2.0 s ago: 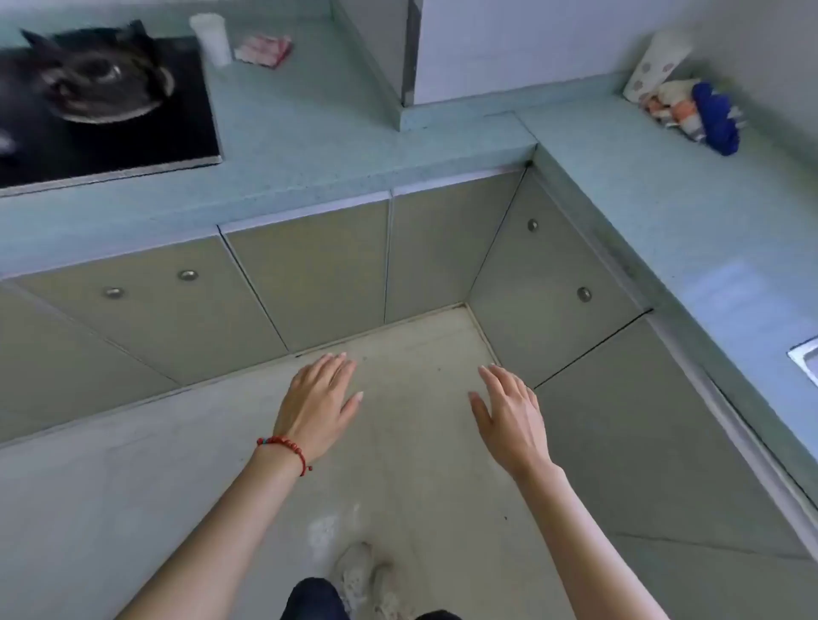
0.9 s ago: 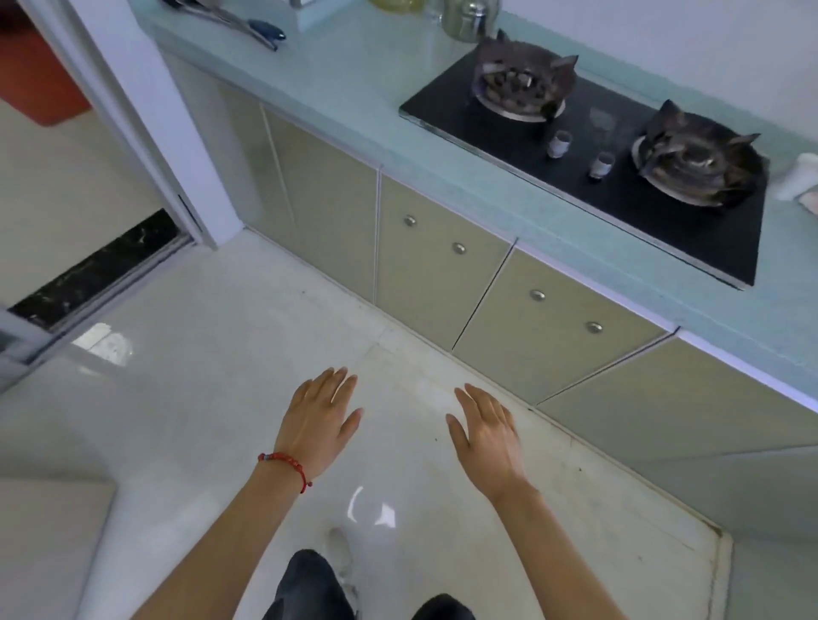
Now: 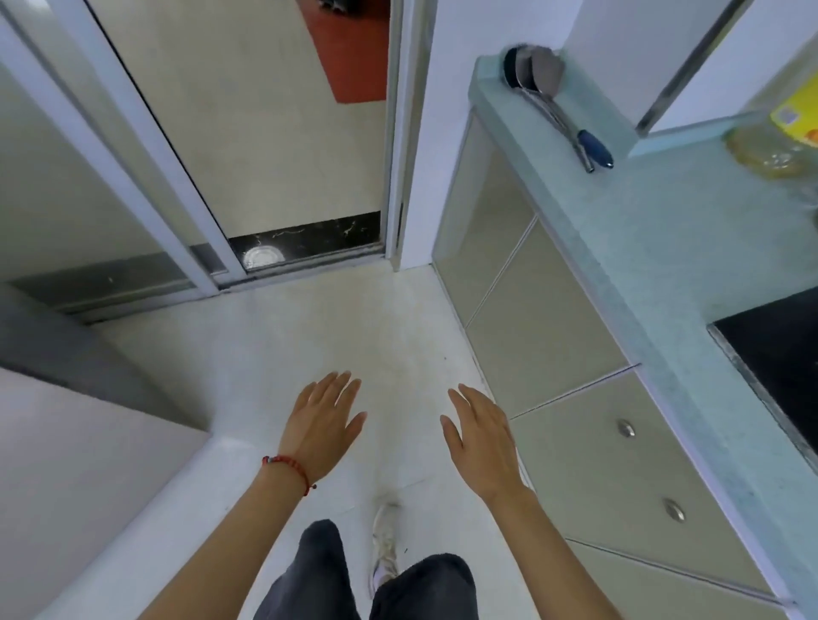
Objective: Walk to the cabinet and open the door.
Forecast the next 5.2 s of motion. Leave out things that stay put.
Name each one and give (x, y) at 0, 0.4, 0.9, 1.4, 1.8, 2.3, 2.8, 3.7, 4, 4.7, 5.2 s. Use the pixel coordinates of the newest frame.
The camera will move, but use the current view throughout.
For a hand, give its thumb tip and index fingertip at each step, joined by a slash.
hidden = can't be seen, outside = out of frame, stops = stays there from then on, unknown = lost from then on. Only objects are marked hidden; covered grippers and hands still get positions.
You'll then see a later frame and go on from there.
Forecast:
grey-green cabinet door, left-hinged: (483, 228) (483, 228) (483, 228) (483, 228) (483, 228) (483, 228) (483, 240) (450, 204) (441, 199) (425, 200) (418, 196)
grey-green cabinet door, right-hinged: (547, 326) (547, 326) (547, 326) (547, 326) (547, 326) (547, 326) (545, 332) (524, 349) (521, 357) (507, 371) (503, 385)
left hand: (364, 409)/(356, 373) (345, 307)/(339, 283) (351, 206)/(351, 191) (440, 191)/(447, 179) (482, 204)/(490, 195) (524, 193)/(530, 196) (525, 198)/(534, 192) (456, 197)/(455, 192) (430, 188)/(431, 182) (396, 175)/(395, 169) (373, 151)/(372, 149)
right hand: (444, 415)/(451, 388) (415, 315)/(421, 299) (404, 218)/(416, 210) (478, 213)/(490, 212) (506, 224)/(519, 226) (542, 226)/(548, 219) (534, 225)/(542, 219) (483, 256)/(482, 258) (474, 270)/(472, 273) (452, 306)/(449, 305) (445, 328)/(449, 332)

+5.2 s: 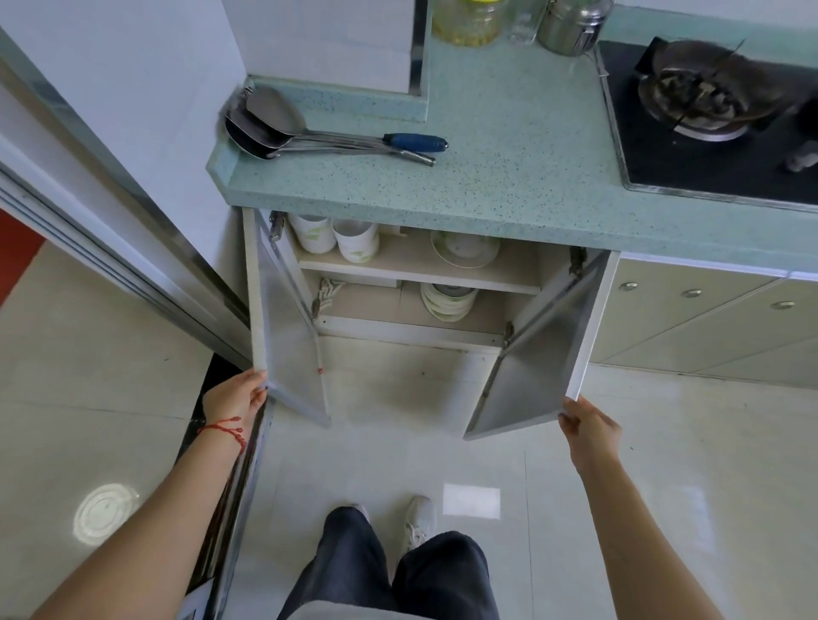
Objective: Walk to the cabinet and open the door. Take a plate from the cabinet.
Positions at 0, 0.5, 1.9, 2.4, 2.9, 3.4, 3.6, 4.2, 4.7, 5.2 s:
grey-green cabinet door, left-hinged: (284, 322) (275, 325) (196, 371) stops
grey-green cabinet door, right-hinged: (547, 355) (556, 363) (596, 398) stops
left hand: (265, 370)/(264, 371) (240, 376)/(237, 380) (419, 343)/(411, 323) (427, 319)/(422, 305) (428, 310)/(425, 298) (429, 302)/(428, 293) (430, 294)/(429, 287) (429, 284)/(426, 274) (434, 285)/(428, 274) (432, 292)/(433, 284)
right hand: (557, 405)/(560, 402) (595, 421)/(604, 416) (490, 344)/(495, 329) (476, 320)/(482, 310) (467, 316)/(473, 308) (463, 306)/(469, 301) (467, 299)/(471, 295) (470, 288)/(472, 285) (471, 289)/(473, 281) (469, 298)/(471, 290)

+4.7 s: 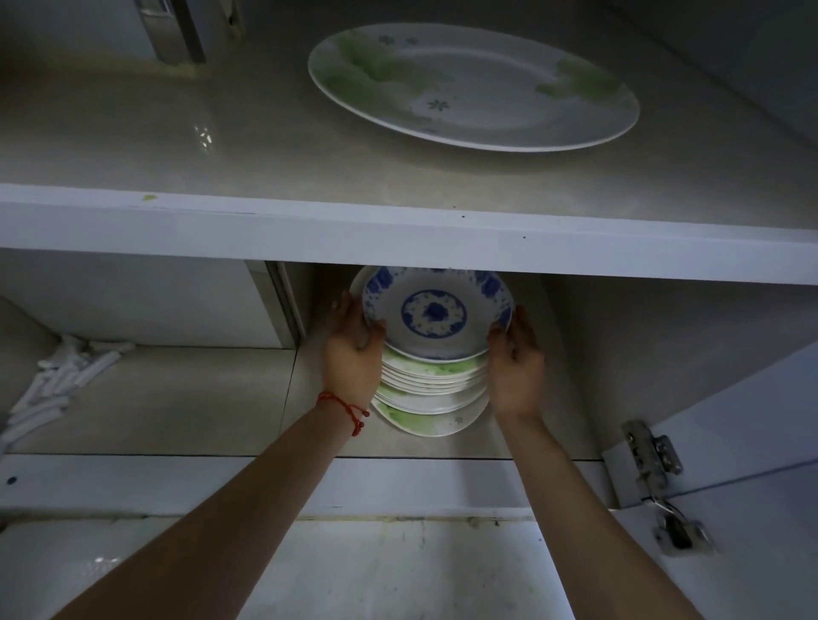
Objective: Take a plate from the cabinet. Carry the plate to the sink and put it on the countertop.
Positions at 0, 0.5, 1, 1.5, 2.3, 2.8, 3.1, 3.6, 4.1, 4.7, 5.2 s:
white plate with blue floral pattern: (435, 313) (431, 335) (427, 360) (434, 382) (508, 513) hidden hidden hidden hidden hidden hidden
left hand: (383, 323)/(362, 295) (374, 342)/(375, 317) (366, 370)/(363, 333) (361, 382)/(354, 346) (379, 482)/(368, 424) outside/(312, 570) unknown
right hand: (496, 326)/(499, 304) (500, 351)/(501, 326) (495, 382)/(498, 350) (511, 377)/(509, 353) (587, 509)/(584, 471) outside unknown

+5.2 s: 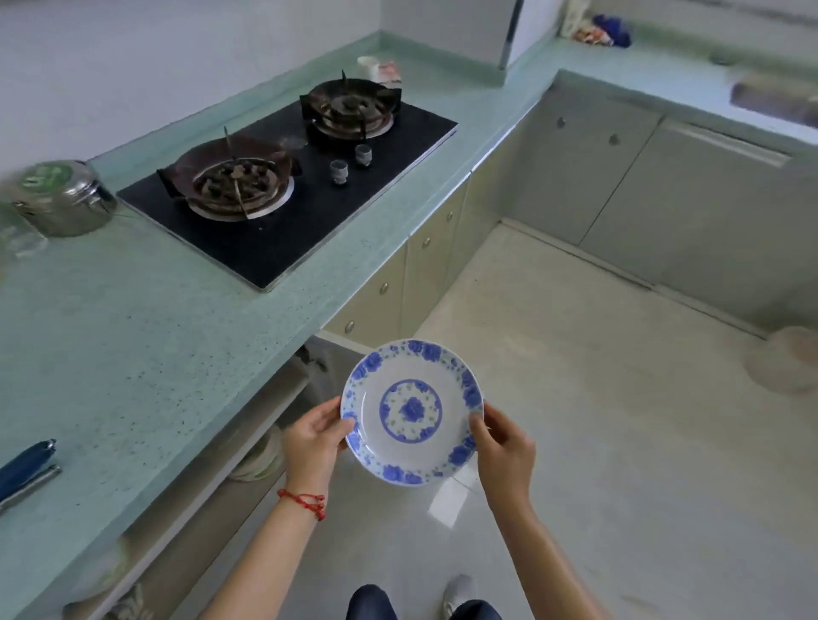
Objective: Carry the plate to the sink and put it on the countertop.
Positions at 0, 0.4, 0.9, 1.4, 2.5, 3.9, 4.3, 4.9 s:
white plate with blue floral pattern: (412, 412) (545, 435) (677, 471) (727, 412) (738, 213) (714, 96) (705, 87) (682, 77)
left hand: (354, 421)/(350, 397) (484, 425)/(485, 399) (615, 444)/(616, 422) (670, 386)/(671, 368) (701, 204)/(696, 196) (686, 95)/(688, 85) (681, 83)/(679, 78) (658, 76)/(656, 72)
right hand: (474, 414)/(471, 400) (610, 459)/(605, 445) (747, 513)/(745, 499) (788, 447)/(789, 436) (779, 226)/(780, 222) (741, 101)/(743, 97) (731, 92)/(731, 89) (706, 80)/(706, 77)

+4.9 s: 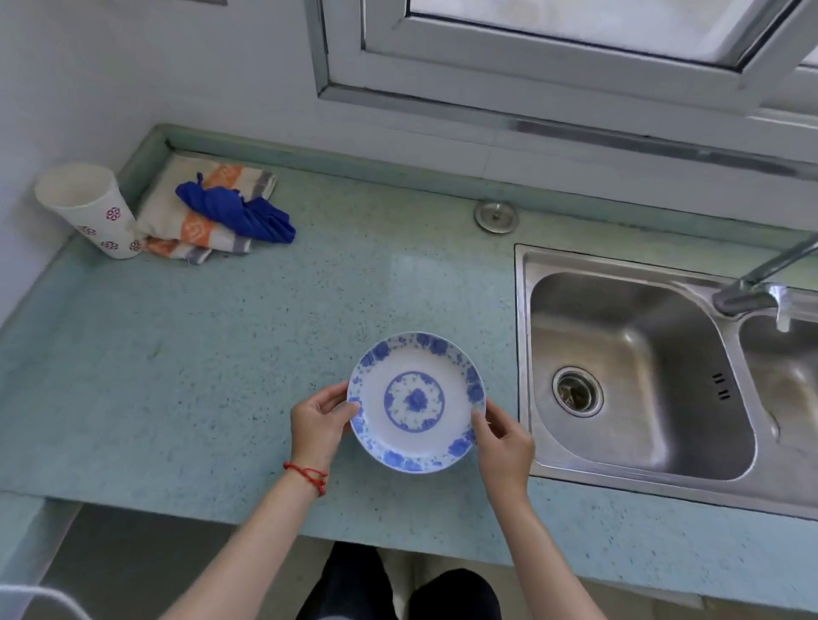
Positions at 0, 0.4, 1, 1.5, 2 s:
white plate with blue floral pattern: (415, 401) (412, 385) (412, 357) (416, 330) (416, 329)
left hand: (357, 405)/(352, 382) (356, 390)/(351, 367) (360, 362)/(352, 342) (367, 336)/(357, 319) (367, 334)/(356, 322)
right hand: (474, 408)/(472, 394) (468, 391)/(468, 379) (466, 361)/(463, 353) (467, 333)/(462, 331) (466, 332)/(475, 330)

